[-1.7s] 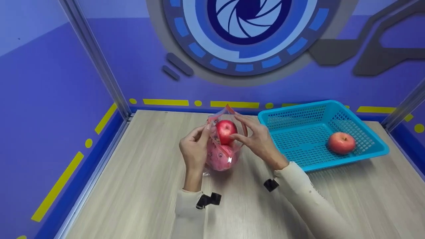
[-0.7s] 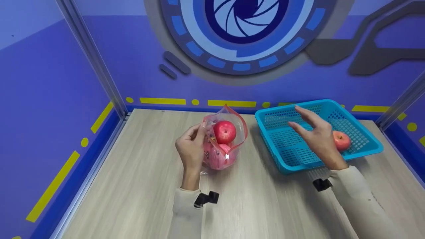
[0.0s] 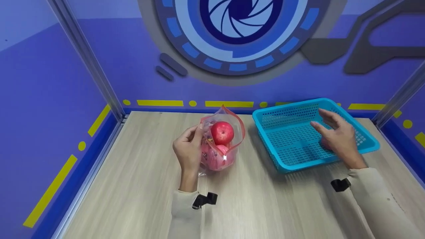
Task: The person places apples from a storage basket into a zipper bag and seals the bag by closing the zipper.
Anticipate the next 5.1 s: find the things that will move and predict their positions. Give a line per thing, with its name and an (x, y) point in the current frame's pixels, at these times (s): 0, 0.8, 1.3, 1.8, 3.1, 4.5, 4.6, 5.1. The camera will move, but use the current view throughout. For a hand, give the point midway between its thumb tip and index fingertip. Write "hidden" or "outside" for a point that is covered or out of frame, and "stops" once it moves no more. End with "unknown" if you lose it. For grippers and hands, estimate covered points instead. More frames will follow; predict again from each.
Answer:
orange-red apple: (334, 140) (334, 140) (333, 140) (336, 140) (335, 139) (314, 124) (309, 123) (278, 122)
right hand: (317, 119) (338, 128) (338, 132) (341, 138) (339, 138) (321, 126) (315, 125) (287, 124)

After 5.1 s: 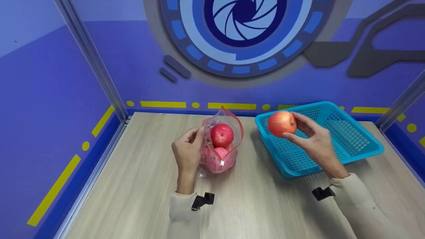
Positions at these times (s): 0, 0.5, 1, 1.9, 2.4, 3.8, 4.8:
orange-red apple: (282, 124) (247, 127) (227, 131) (213, 135) (211, 136) (219, 140) (218, 128)
left hand: (206, 131) (206, 131) (207, 130) (200, 130) (199, 129) (226, 164) (198, 145)
right hand: (290, 126) (254, 129) (235, 132) (216, 139) (216, 139) (229, 114) (254, 113)

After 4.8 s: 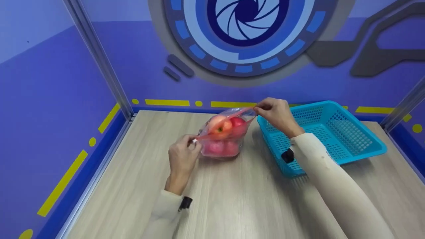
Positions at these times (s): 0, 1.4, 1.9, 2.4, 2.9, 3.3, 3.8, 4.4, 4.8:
clear zipper bag with red seal: (224, 135) (221, 135) (223, 139) (226, 140) (226, 140) (225, 140) (222, 146) stops
orange-red apple: (220, 127) (221, 127) (224, 135) (227, 141) (228, 143) (228, 144) hidden hidden hidden
left hand: (200, 142) (190, 123) (193, 130) (195, 139) (198, 139) stops
right hand: (256, 112) (261, 128) (265, 133) (267, 136) (264, 134) (233, 129) (205, 137) (203, 140) (210, 139)

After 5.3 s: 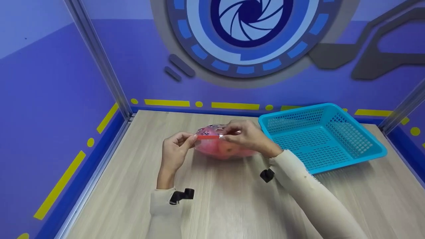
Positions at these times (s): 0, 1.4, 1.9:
orange-red apple: (228, 148) (223, 147) (219, 146)
left hand: (199, 139) (187, 140) (186, 141)
right hand: (225, 140) (259, 142) (256, 143)

